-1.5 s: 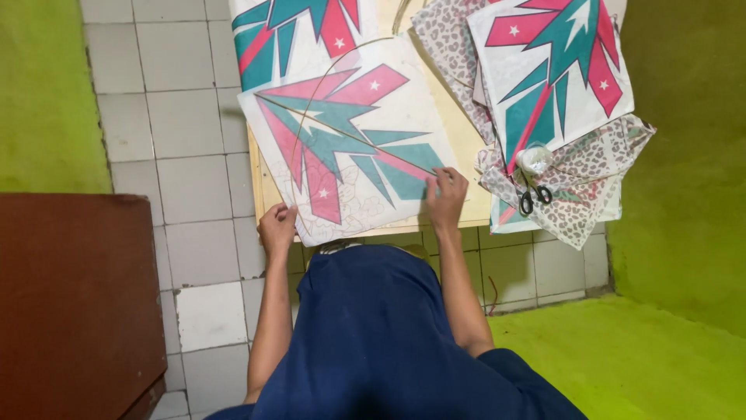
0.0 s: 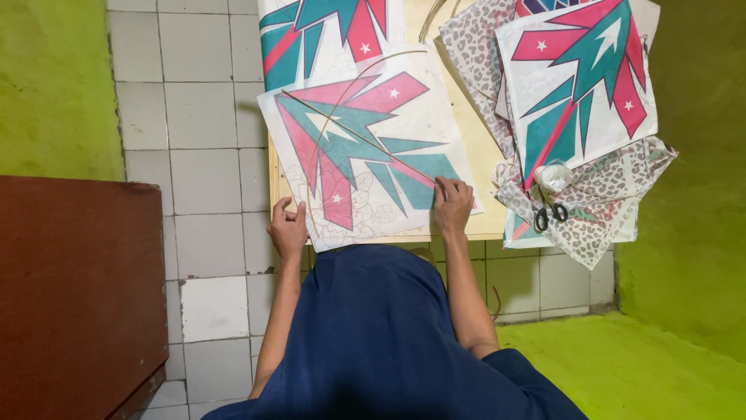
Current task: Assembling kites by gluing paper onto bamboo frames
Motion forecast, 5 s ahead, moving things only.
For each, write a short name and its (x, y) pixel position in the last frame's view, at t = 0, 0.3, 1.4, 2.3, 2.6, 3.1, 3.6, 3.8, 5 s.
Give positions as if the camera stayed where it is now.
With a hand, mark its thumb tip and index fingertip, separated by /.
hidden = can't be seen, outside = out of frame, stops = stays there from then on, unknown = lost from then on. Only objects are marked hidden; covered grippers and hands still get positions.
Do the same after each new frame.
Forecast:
left hand: (300, 204)/(291, 201) (302, 205)/(294, 201) (300, 207)/(294, 197) (310, 208)/(298, 200) (312, 209)/(300, 200) (308, 206)/(297, 199) (303, 204)/(296, 200) (301, 205)/(295, 201) (318, 166)/(313, 156)
right hand: (436, 185)/(436, 181) (434, 184)/(434, 180) (434, 185)/(429, 180) (431, 184)/(431, 178) (431, 184)/(431, 178) (433, 186)/(433, 179) (435, 183)/(439, 175) (506, 179)/(525, 173) (531, 183)/(546, 184)

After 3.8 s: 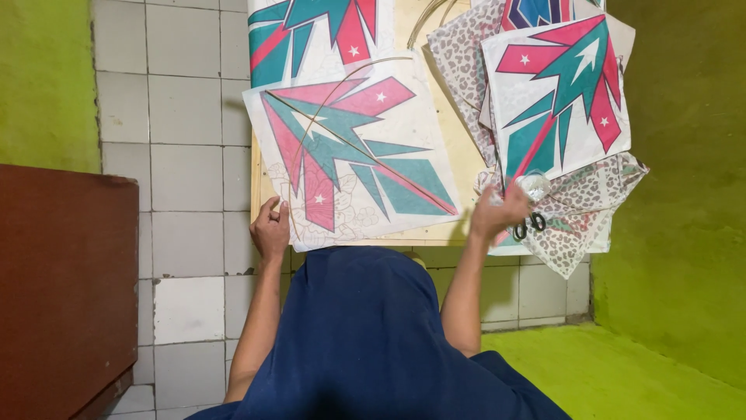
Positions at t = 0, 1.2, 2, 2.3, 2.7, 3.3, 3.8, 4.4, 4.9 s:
left hand: (284, 203)/(277, 199) (302, 164)/(297, 154) (300, 202)/(280, 188) (296, 213)/(284, 204) (301, 210)/(298, 205) (305, 212)/(304, 206) stops
right hand: (487, 185)/(505, 180) (512, 191)/(526, 192) (511, 191)/(525, 192) (501, 194)/(538, 193) (396, 170)/(418, 156) (323, 135)/(324, 131) (317, 129)/(322, 125) stops

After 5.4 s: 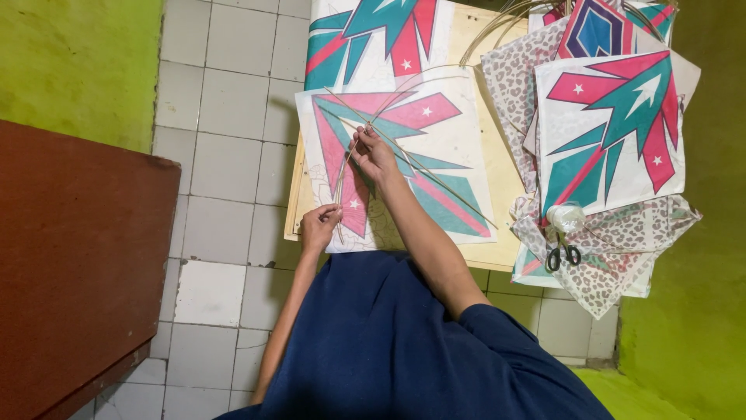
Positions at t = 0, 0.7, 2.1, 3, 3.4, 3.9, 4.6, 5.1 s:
bamboo kite frame with string: (388, 140) (389, 139) (388, 143) (393, 142) (394, 142) (391, 140) (391, 138) (411, 97)
small clear cup of glue: (565, 218) (565, 218) (557, 202) (411, 186) stops
left hand: (341, 212)/(340, 207) (343, 212)/(341, 207) (343, 212)/(340, 207) (345, 210)/(341, 206) (345, 212)/(341, 207) (345, 214)/(341, 208) (345, 213)/(342, 206) (382, 227)/(382, 220)
right hand: (361, 132)/(364, 126) (361, 133)/(366, 126) (533, 201)/(550, 202) (408, 201)/(412, 196) (376, 203)/(392, 183) (355, 152)/(371, 142) (354, 150)/(358, 143) (392, 154)/(425, 143)

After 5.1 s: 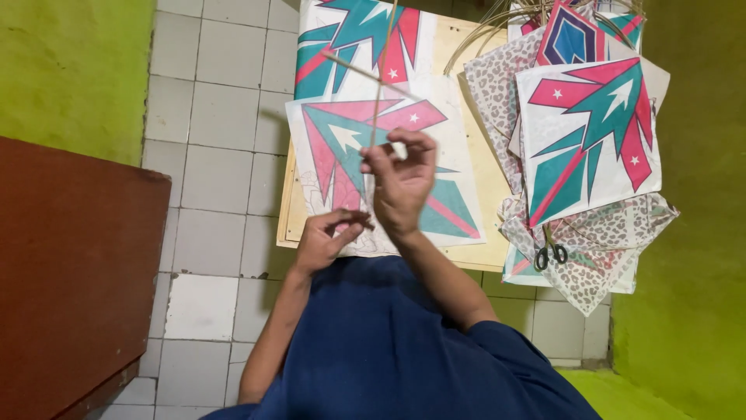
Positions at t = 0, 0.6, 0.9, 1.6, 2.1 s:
bamboo kite frame with string: (390, 93) (441, 80) (359, 131) (319, 162) (319, 164)
left hand: (368, 222)/(368, 215) (406, 153)/(387, 137) (355, 151)/(368, 157) (316, 181)/(336, 187) (316, 183)/(335, 193)
right hand: (374, 148)/(405, 136) (472, 142)/(492, 118) (419, 153)/(428, 131) (389, 196)/(398, 198) (391, 181)/(397, 166)

